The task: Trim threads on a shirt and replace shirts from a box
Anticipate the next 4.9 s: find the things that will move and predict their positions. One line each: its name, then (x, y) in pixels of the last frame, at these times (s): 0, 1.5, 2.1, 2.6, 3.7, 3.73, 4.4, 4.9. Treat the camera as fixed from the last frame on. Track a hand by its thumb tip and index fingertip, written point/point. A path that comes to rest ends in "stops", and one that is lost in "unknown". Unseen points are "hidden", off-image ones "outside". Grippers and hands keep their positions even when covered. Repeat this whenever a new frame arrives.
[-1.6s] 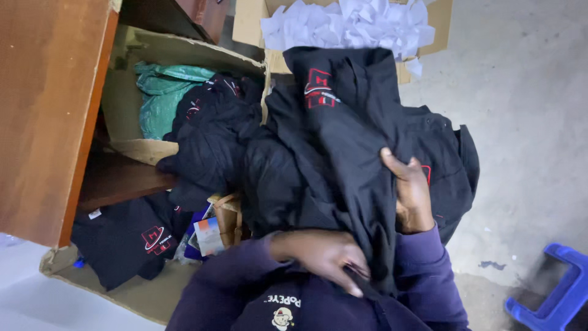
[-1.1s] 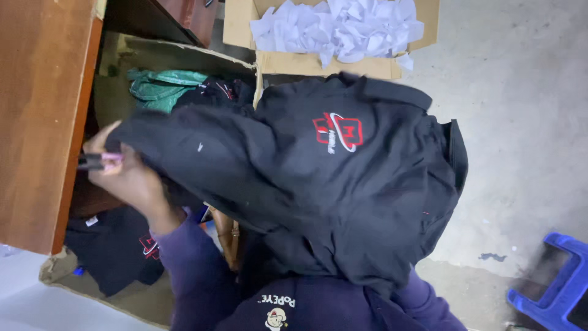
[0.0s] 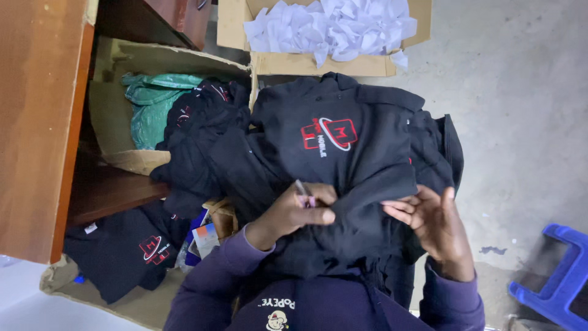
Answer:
pink thread snips: (305, 194) (342, 178) (344, 179) (338, 170) (328, 172) (330, 173) (333, 187) (321, 168)
black polo shirt with logo: (331, 175) (340, 189) stops
left hand: (342, 235)/(342, 227) (344, 191)/(344, 172) (349, 189)/(350, 173) (341, 180)/(341, 165) (332, 184)/(340, 173) (333, 185)/(340, 175) (330, 189)/(334, 186) (325, 179)/(328, 167)
right hand: (449, 197)/(412, 197) (396, 190)/(390, 186) (398, 196)/(392, 192) (395, 196)/(392, 188) (397, 187)/(384, 187) (397, 187)/(384, 187) (403, 211)/(393, 208) (404, 217)/(394, 212)

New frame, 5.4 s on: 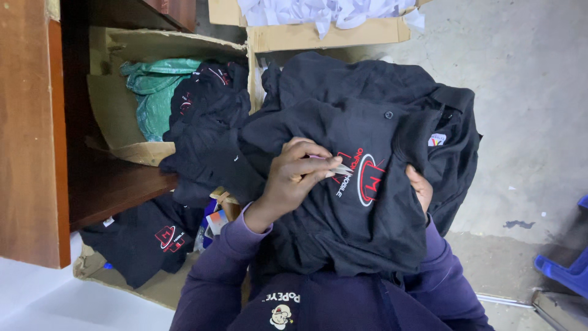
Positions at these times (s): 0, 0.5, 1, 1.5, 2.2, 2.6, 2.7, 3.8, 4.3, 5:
pink thread snips: (334, 167) (327, 159) (331, 170) (332, 161) (328, 165) (349, 197) (348, 198) (347, 193) (348, 191) (232, 160)
black polo shirt with logo: (345, 184) (346, 183) (347, 184) (346, 185) (348, 186) (353, 185) (354, 185) (353, 184) (355, 183) (327, 164)
left hand: (335, 176)/(338, 168) (330, 171)/(333, 159) (331, 177)/(337, 169) (332, 171)/(335, 161) (331, 178)/(332, 160) (348, 209)/(354, 193) (345, 208)/(351, 193) (346, 205)/(349, 189) (345, 199)/(347, 180) (259, 138)/(246, 128)
right hand: (416, 205)/(406, 198) (411, 208)/(402, 199) (409, 215)/(401, 204) (403, 214)/(395, 201) (398, 213)/(391, 194) (401, 211)/(394, 198) (401, 210)/(393, 197) (407, 204)/(400, 202) (430, 213)/(425, 212) (333, 178)/(337, 138)

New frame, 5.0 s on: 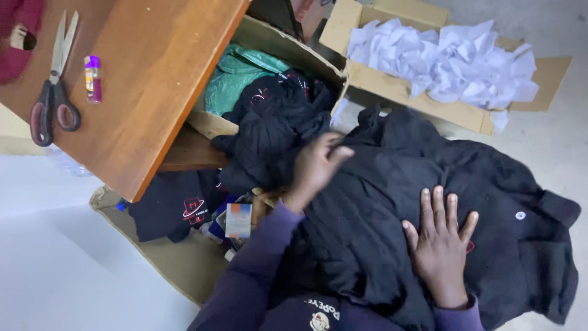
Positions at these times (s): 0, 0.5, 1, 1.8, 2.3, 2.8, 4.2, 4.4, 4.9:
pink thread snips: (311, 164) (265, 130) (355, 269) (378, 239) (374, 250) (375, 300) (400, 294) (422, 224) (446, 269)
black polo shirt with logo: (423, 221) (414, 225) outside stops
black polo shirt with logo: (271, 138) (276, 124) (356, 164) (402, 218) (422, 236) (418, 227) (418, 233) (432, 238) (421, 227)
left hand: (352, 160)/(341, 144) (273, 121)/(275, 131) (382, 317)/(378, 311) (394, 264)/(400, 259) (380, 237)/(411, 244) (392, 266)/(416, 257) (435, 299)/(458, 295) (434, 239)/(447, 225) (442, 286)/(472, 268)
right hand: (406, 232)/(429, 199) (382, 265)/(396, 212) (464, 209)/(416, 197) (508, 227)/(464, 209) (471, 204)/(494, 214) (460, 318)/(435, 299) (443, 268)/(464, 228) (498, 280)/(516, 251) (496, 251)/(508, 225)

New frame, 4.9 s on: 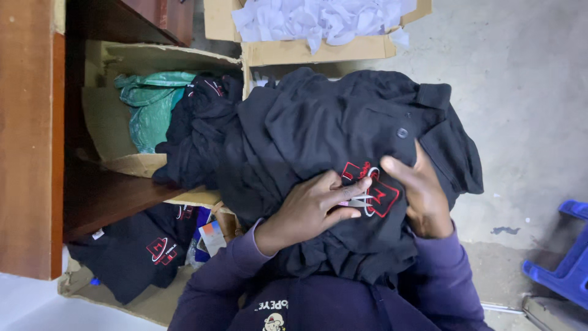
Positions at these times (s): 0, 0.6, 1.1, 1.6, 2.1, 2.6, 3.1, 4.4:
pink thread snips: (354, 201) (350, 195) (350, 175) (352, 173) (357, 174) (353, 167) (356, 165) (341, 193)
left hand: (358, 217)/(372, 188) (359, 211)/(369, 182) (353, 189)/(357, 167) (354, 185)/(354, 167) (358, 186)/(359, 167) (350, 178)/(352, 164) (352, 177)/(355, 164) (338, 203)/(344, 186)
right hand: (391, 162)/(397, 133) (393, 168)/(392, 151) (388, 152)/(391, 156) (380, 157)/(382, 161) (379, 158)/(379, 163) (380, 163)/(383, 161) (378, 165)/(383, 160) (395, 165)/(388, 162)

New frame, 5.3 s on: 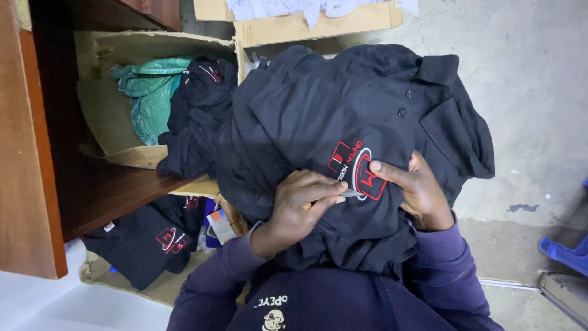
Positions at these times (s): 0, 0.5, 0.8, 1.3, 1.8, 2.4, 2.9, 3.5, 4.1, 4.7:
pink thread snips: (347, 193) (346, 187) (340, 181) (330, 167) (335, 171) (339, 167) (342, 169) (336, 167) (343, 156) (233, 130)
left hand: (343, 201)/(346, 193) (342, 193)/(344, 185) (342, 190)/(343, 175) (334, 178)/(333, 161) (331, 181)/(334, 169) (333, 176)/(335, 166) (337, 174)/(339, 166) (332, 173)/(334, 167) (337, 163)/(341, 155) (263, 142)/(266, 126)
right hand: (368, 169)/(368, 149) (364, 177)/(368, 149) (374, 207)/(357, 161) (365, 186)/(364, 166) (377, 188)/(372, 170) (370, 191)/(369, 168) (373, 195)/(372, 169) (382, 195)/(376, 168) (376, 192)/(373, 164) (388, 144)/(408, 135)

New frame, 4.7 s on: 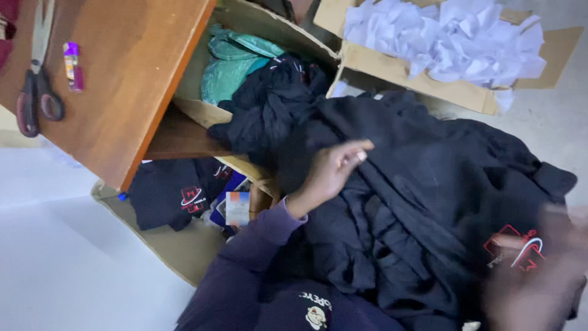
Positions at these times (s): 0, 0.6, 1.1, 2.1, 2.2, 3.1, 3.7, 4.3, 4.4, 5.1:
pink thread snips: (328, 135) (273, 98) hidden (423, 285) (421, 286) (410, 204) (408, 206) (415, 201) (415, 200) (398, 211)
black polo shirt with logo: (432, 207) (416, 211) outside stops
black polo shirt with logo: (266, 120) (265, 115) (347, 139) (408, 189) (408, 191) (395, 194) (393, 195) (399, 196) (398, 196) (395, 194)
left hand: (362, 161)/(368, 148) (296, 101)/(295, 104) (364, 287)/(387, 297) (428, 277)/(431, 279) (433, 282)/(434, 280) (401, 218)/(425, 208) (400, 217)/(416, 217) (408, 213)/(427, 211) (408, 214)/(426, 210) (392, 225)/(409, 222)
right hand: (501, 225)/(513, 225) (413, 232)/(406, 211) (441, 233)/(417, 194) outside/(577, 248) outside/(549, 268) (426, 258)/(430, 248) (428, 255)/(426, 247) (429, 250)/(428, 241) (427, 247)/(426, 236) (430, 242)/(430, 231)

